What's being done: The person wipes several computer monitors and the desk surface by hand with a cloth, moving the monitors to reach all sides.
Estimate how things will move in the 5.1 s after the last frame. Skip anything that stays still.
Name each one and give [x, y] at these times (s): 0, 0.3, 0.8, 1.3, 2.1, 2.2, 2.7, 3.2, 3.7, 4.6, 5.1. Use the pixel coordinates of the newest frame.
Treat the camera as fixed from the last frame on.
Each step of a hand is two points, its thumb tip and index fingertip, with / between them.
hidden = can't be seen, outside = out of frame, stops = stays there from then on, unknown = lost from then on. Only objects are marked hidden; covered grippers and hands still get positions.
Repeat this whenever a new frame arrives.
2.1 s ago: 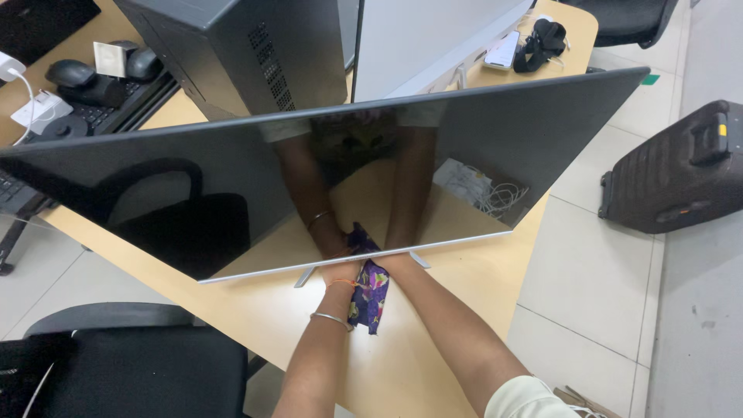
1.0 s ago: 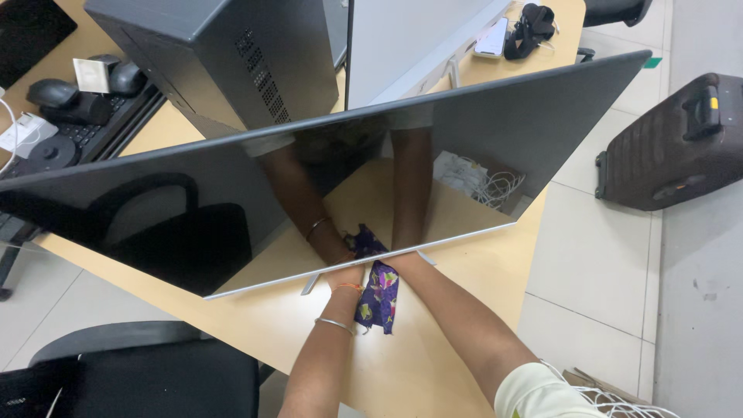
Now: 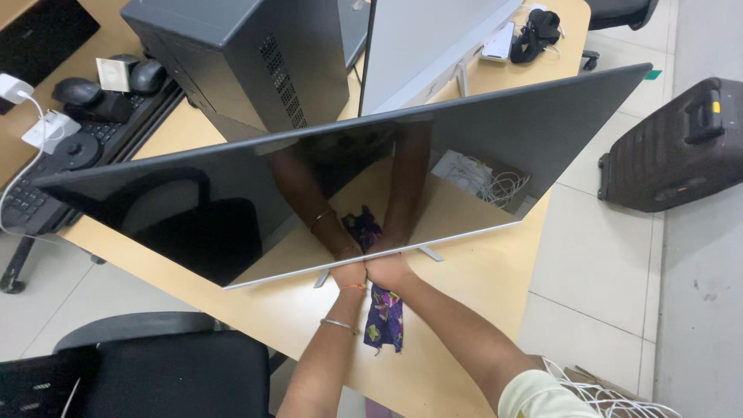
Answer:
silver monitor with black screen: [354, 195] [367, 202] [366, 189] [359, 181] [349, 196] [349, 196] [362, 238] [417, 280] [492, 277] [429, 240] [359, 233]
purple floral cloth: [385, 316] [376, 313] [372, 345] [430, 322] [510, 193] [517, 195] [549, 257] [651, 385] outside [468, 335] [385, 279]
left hand: [356, 250]/[353, 247] [352, 254]/[348, 244] [342, 263]/[340, 262] [332, 250]/[348, 236] [327, 250]/[353, 237] [327, 254]/[353, 243] [334, 274]/[363, 276] [364, 294]/[407, 301] [411, 258]/[436, 290] [400, 208]/[395, 230] [318, 207]/[340, 215]
right hand: [367, 257]/[368, 253] [349, 257]/[360, 242] [335, 297]/[330, 276] [436, 278]/[430, 257] [447, 148]/[477, 85] [443, 157]/[486, 103] [463, 235]/[449, 178] [527, 323]/[529, 275] [589, 317]/[606, 291] [423, 306]/[440, 238] [350, 227]/[400, 191]

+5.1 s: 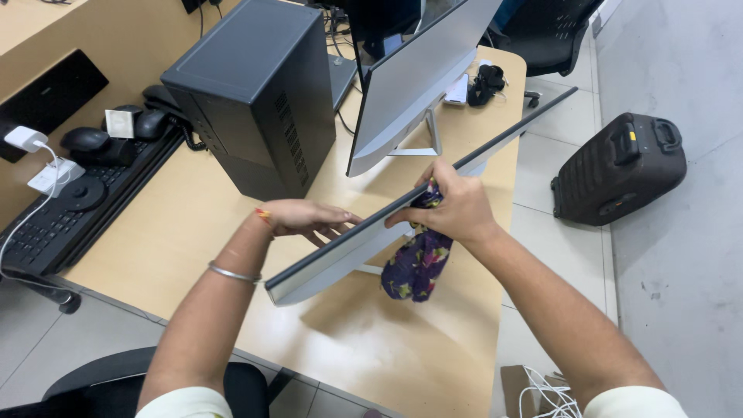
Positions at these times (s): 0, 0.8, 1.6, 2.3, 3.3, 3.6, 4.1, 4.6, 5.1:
silver monitor with black screen: [389, 230] [425, 168] [391, 182] [393, 181] [396, 177] [394, 181] [399, 181] [376, 182] [373, 195]
purple floral cloth: [420, 258] [375, 236] [471, 120] [443, 185] [370, 265] [429, 240] [448, 266] [483, 196] [458, 189]
left hand: [350, 213]/[363, 223] [367, 173]/[349, 184] [357, 143]/[356, 163] [354, 141]/[352, 163] [348, 152]/[346, 175] [354, 148]/[352, 174] [405, 184]/[413, 164] [411, 216]/[416, 200] [413, 220]/[416, 200]
right hand: [388, 221]/[426, 189] [363, 169]/[379, 161] [453, 139]/[488, 97] [431, 207]/[422, 197] [372, 248]/[348, 243] [435, 208]/[418, 201] [438, 267]/[454, 225] [485, 197]/[500, 184] [470, 182]/[473, 169]

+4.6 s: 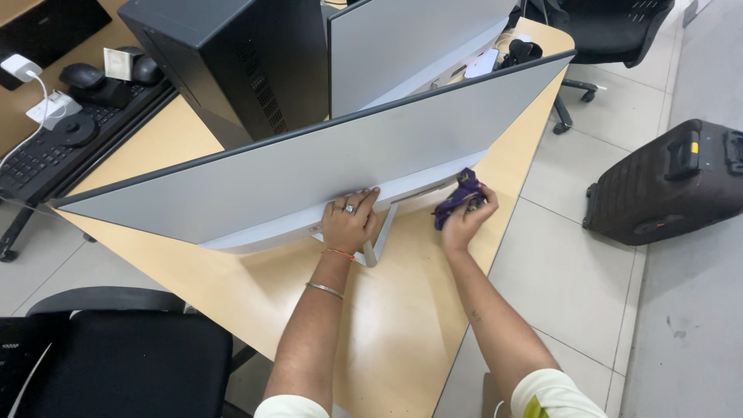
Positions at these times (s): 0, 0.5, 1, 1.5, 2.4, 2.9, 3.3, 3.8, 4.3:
purple floral cloth: [460, 197] [436, 184] [446, 197] [457, 199] [380, 209] [368, 216] [352, 212] [265, 229] [200, 248]
left hand: [368, 206]/[374, 190] [369, 211]/[375, 190] [370, 214]/[376, 189] [370, 217]/[376, 191] [371, 224]/[361, 203] [364, 240]/[374, 220] [348, 224]/[356, 207] [273, 230]/[253, 228] [198, 244]/[187, 239]
right hand: [462, 198]/[480, 186] [451, 178]/[456, 165] [443, 181]/[438, 178] [439, 187]/[438, 185] [366, 199]/[375, 188] [350, 210]/[353, 192] [373, 207]/[369, 194] [370, 211]/[376, 189] [372, 213]/[377, 189]

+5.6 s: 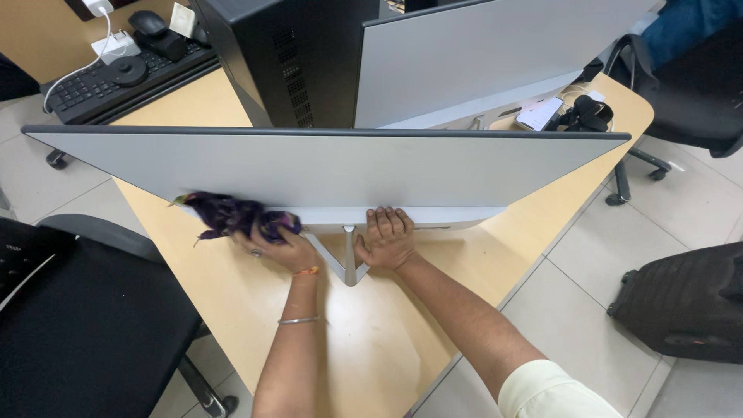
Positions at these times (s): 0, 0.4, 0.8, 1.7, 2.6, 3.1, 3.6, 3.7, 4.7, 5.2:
purple floral cloth: [236, 216] [350, 212] [370, 218] [313, 219] [350, 217] [415, 214] [291, 217] [276, 216] [273, 217] [337, 215]
left hand: [280, 226]/[250, 222] [370, 237]/[353, 222] [394, 245]/[374, 213] [258, 217]/[248, 210] [255, 217]/[207, 227] [259, 217]/[209, 225] [218, 225]/[218, 219] [213, 229]/[224, 214] [237, 221]/[207, 224] [294, 221]/[284, 209]
right hand: [362, 236]/[371, 211] [366, 246]/[373, 213] [380, 240]/[383, 213] [337, 240]/[329, 218] [353, 246]/[351, 216] [425, 227]/[415, 211] [299, 237]/[282, 208] [282, 236]/[267, 210] [285, 235]/[272, 212] [351, 235]/[335, 210]

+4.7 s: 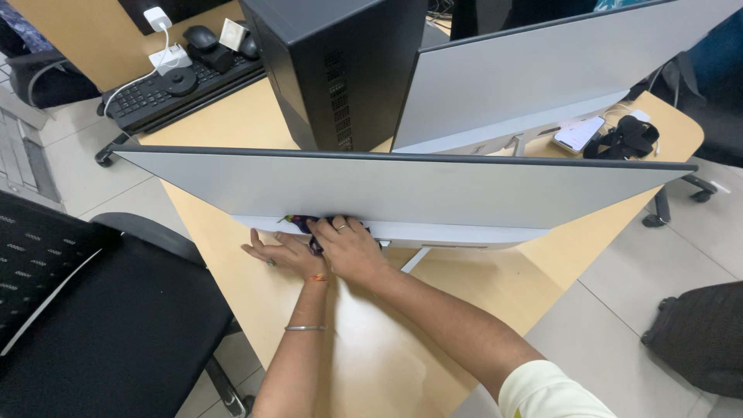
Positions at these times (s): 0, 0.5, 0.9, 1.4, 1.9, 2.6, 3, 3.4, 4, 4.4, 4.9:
purple floral cloth: [316, 229] [378, 230] [459, 235] [417, 231] [343, 229] [443, 234] [536, 230] [551, 188] [364, 226] [453, 233] [406, 232]
left hand: [280, 231]/[251, 232] [333, 233]/[323, 221] [332, 228]/[323, 223] [329, 227]/[322, 220] [328, 228]/[322, 227] [331, 227]/[326, 221] [375, 205]/[371, 197] [375, 131]/[364, 158] [386, 140]/[358, 162] [373, 137]/[352, 162] [366, 136]/[356, 158]
right hand: [327, 247]/[315, 224] [391, 251]/[377, 225] [464, 250]/[458, 229] [423, 245]/[417, 226] [348, 245]/[342, 220] [449, 245]/[442, 225] [528, 230]/[565, 225] [519, 199]/[589, 183] [318, 241]/[312, 219] [439, 251]/[427, 236] [397, 254]/[382, 232]

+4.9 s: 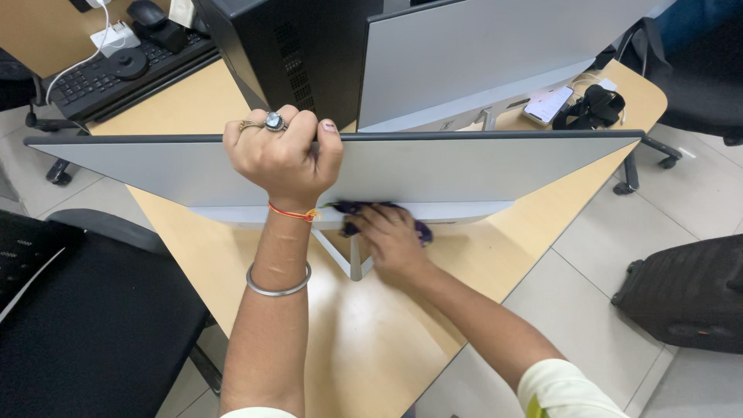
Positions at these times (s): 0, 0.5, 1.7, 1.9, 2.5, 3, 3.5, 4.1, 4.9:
silver monitor with black screen: [351, 176] [357, 182] [344, 190] [331, 190] [262, 204] [224, 191] [195, 171] [181, 177] [203, 213]
purple floral cloth: [377, 216] [358, 228] [506, 233] [491, 250] [417, 309] [349, 316] [309, 311] [383, 261] [494, 199]
left hand: [318, 120]/[310, 144] [315, 126]/[308, 147] [352, 263]/[321, 234] [334, 265]/[306, 234] [270, 250]/[257, 217] [240, 224]/[236, 203] [238, 225]/[197, 214] [290, 265]/[264, 262] [398, 202]/[370, 189]
right hand: [370, 239]/[354, 218] [307, 244]/[297, 230] [491, 228]/[496, 215] [480, 247]/[481, 230] [401, 307]/[393, 294] [325, 305]/[316, 264] [289, 294]/[285, 254] [383, 288]/[376, 248] [488, 206]/[493, 183]

